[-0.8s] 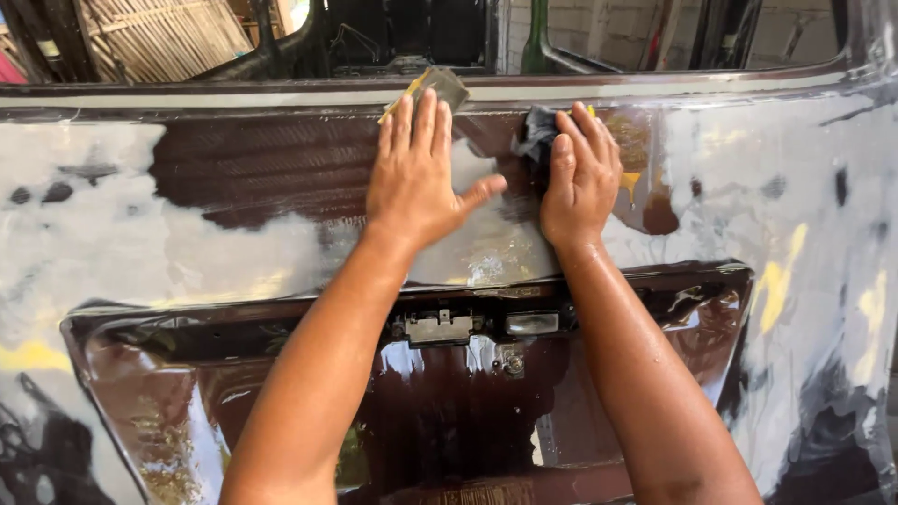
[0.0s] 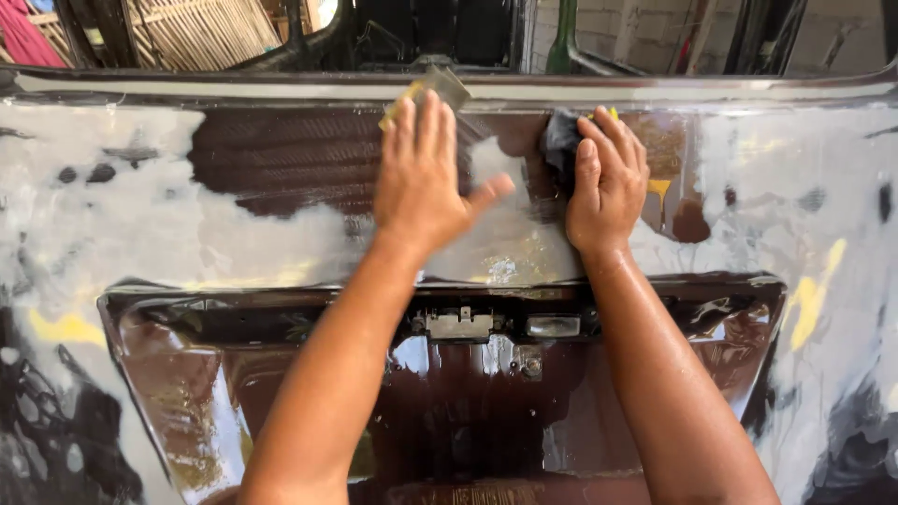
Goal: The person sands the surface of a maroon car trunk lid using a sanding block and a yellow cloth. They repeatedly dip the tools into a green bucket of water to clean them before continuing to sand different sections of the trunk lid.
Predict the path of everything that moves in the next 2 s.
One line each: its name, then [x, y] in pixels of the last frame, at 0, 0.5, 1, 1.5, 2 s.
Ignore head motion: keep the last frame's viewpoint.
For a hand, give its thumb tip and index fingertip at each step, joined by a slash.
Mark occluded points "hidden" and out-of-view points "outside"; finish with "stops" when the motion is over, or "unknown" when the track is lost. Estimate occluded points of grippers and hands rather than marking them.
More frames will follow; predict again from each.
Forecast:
yellow sanding block with sandpaper: [425, 101] [533, 200] [505, 137] [405, 101] [501, 171]
dark gray cloth: [563, 144] [576, 157] [568, 153] [565, 160] [574, 160]
left hand: [526, 206]/[466, 114] [563, 297]/[539, 194] [535, 241]/[502, 141] [489, 210]/[436, 110] [527, 276]/[486, 164]

